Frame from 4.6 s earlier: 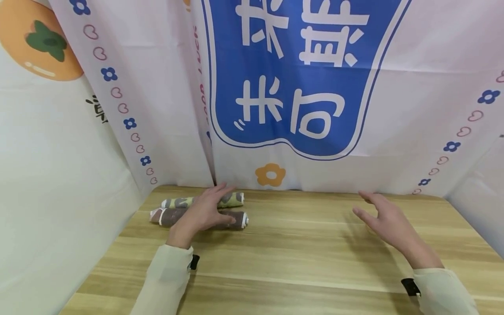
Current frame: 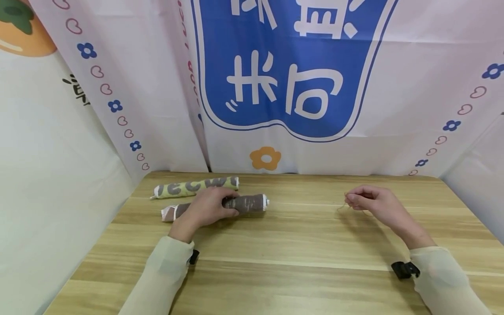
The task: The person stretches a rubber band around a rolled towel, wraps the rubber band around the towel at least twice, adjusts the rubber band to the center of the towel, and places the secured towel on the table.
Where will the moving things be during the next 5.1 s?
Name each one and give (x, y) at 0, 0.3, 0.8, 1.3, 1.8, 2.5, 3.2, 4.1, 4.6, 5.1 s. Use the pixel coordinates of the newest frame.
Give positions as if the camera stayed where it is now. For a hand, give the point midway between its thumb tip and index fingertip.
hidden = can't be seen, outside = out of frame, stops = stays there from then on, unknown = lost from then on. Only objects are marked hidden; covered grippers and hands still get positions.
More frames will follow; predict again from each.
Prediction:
brown rolled towel: (216, 207) (219, 208) (221, 209) (228, 210) (235, 212) (244, 213) (252, 212) (256, 217) stops
yellow rubber band: (344, 202) (340, 203) (335, 205) (329, 204) (321, 208) (315, 207) (311, 206) (304, 203) (300, 203) (297, 203)
left hand: (233, 205) (236, 206) (239, 207) (246, 207) (254, 211) (263, 212) (272, 211) (281, 209) stops
right hand: (341, 195) (336, 196) (330, 198) (326, 198) (317, 204) (310, 202) (303, 198) (297, 200) (296, 204) (296, 206)

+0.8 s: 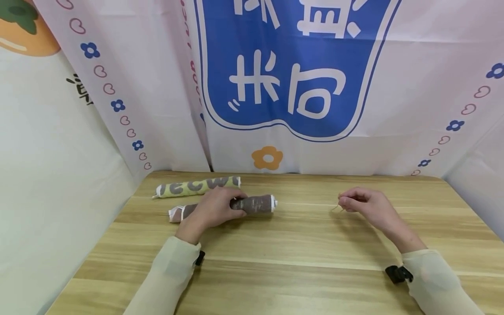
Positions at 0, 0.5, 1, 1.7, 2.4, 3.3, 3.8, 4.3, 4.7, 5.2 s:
brown rolled towel: (224, 208) (230, 209) (238, 211) (246, 212) (254, 211) (258, 217) stops
yellow rubber band: (337, 205) (332, 204) (323, 208) (317, 206) (313, 206) (306, 202) (302, 203) (299, 203) (301, 206) (307, 204)
left hand: (241, 207) (248, 206) (256, 210) (265, 212) (274, 211) (283, 209) stops
right hand: (333, 198) (328, 198) (319, 204) (312, 201) (305, 198) (300, 200) (298, 204) stops

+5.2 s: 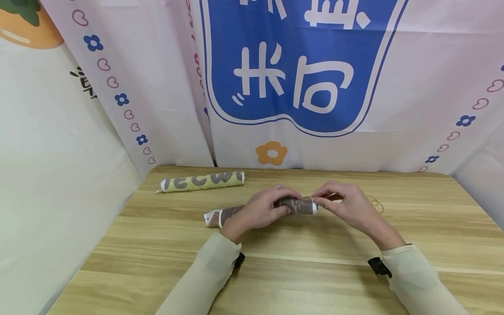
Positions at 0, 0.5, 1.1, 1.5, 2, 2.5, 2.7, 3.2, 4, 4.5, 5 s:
brown rolled towel: (261, 210) (262, 211) (258, 211) (256, 210) (255, 207) (255, 204) (252, 203) (252, 206) (268, 205) stops
yellow rubber band: (312, 200) (311, 200) (306, 199) (306, 199) (305, 195) (306, 192) (303, 192) (295, 191) (295, 193) (291, 193) (291, 190)
left hand: (289, 203) (291, 202) (286, 205) (287, 200) (284, 199) (279, 194) (276, 190) (274, 186) (278, 181) stops
right hand: (306, 200) (304, 198) (304, 200) (303, 200) (302, 198) (305, 196) (303, 196) (294, 203) (290, 207) stops

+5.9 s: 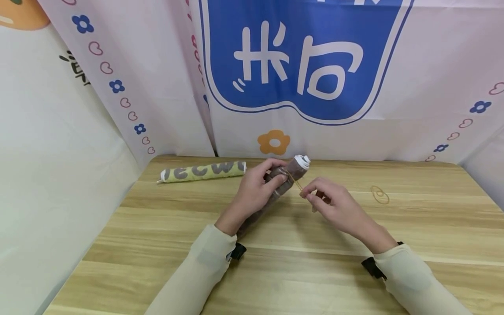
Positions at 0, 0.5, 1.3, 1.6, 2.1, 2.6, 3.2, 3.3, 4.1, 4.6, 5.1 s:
yellow rubber band: (296, 181) (301, 184) (295, 182) (297, 184) (297, 184) (297, 187) (297, 182) (299, 182) (304, 183) (304, 188) (304, 190)
left hand: (280, 169) (284, 171) (278, 167) (278, 168) (279, 171) (277, 168) (275, 164) (276, 164) (289, 175) (291, 183) (295, 193)
right hand: (297, 196) (302, 197) (295, 212) (297, 207) (299, 206) (299, 182) (301, 180) (299, 181) (304, 180) (303, 181) (298, 186)

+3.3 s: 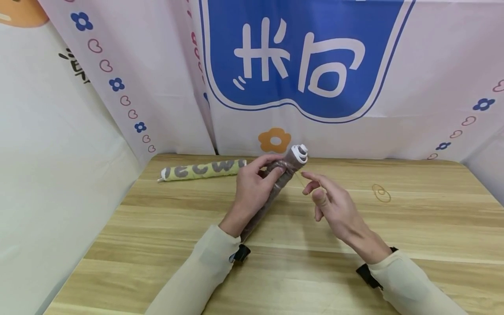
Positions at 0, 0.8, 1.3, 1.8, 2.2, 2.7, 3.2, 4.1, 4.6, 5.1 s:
brown rolled towel: (269, 196) (278, 197) (275, 200) (270, 203) (269, 201) (270, 201) (276, 204) (284, 207) (279, 203) (277, 202)
yellow rubber band: (299, 180) (305, 181) (305, 187) (305, 189) (310, 191) (308, 196) (306, 196) (308, 199) (301, 185) (301, 183)
left hand: (277, 162) (290, 173) (292, 181) (296, 192) (294, 192) (299, 195) (296, 192) (297, 189) (288, 175) (284, 171)
right hand: (300, 179) (304, 179) (303, 180) (299, 185) (296, 192) (294, 197) (294, 196) (295, 198) (297, 200) (299, 197)

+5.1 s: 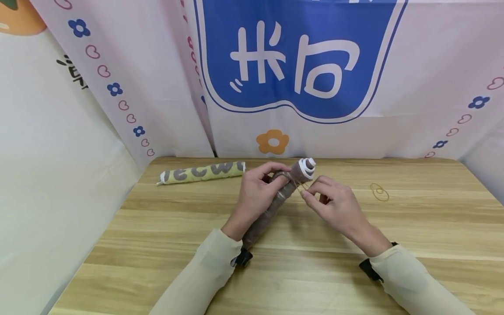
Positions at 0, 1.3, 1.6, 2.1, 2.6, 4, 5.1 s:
brown rolled towel: (275, 203) (262, 196) (261, 195) (271, 202) stops
yellow rubber band: (298, 184) (288, 179) (287, 179) (293, 180) (297, 182) stops
left hand: (282, 172) (264, 159) (262, 157) (278, 167) (284, 172) (283, 172) (278, 172)
right hand: (297, 197) (298, 203) (298, 202) (294, 200) (296, 196) (291, 213) (294, 185)

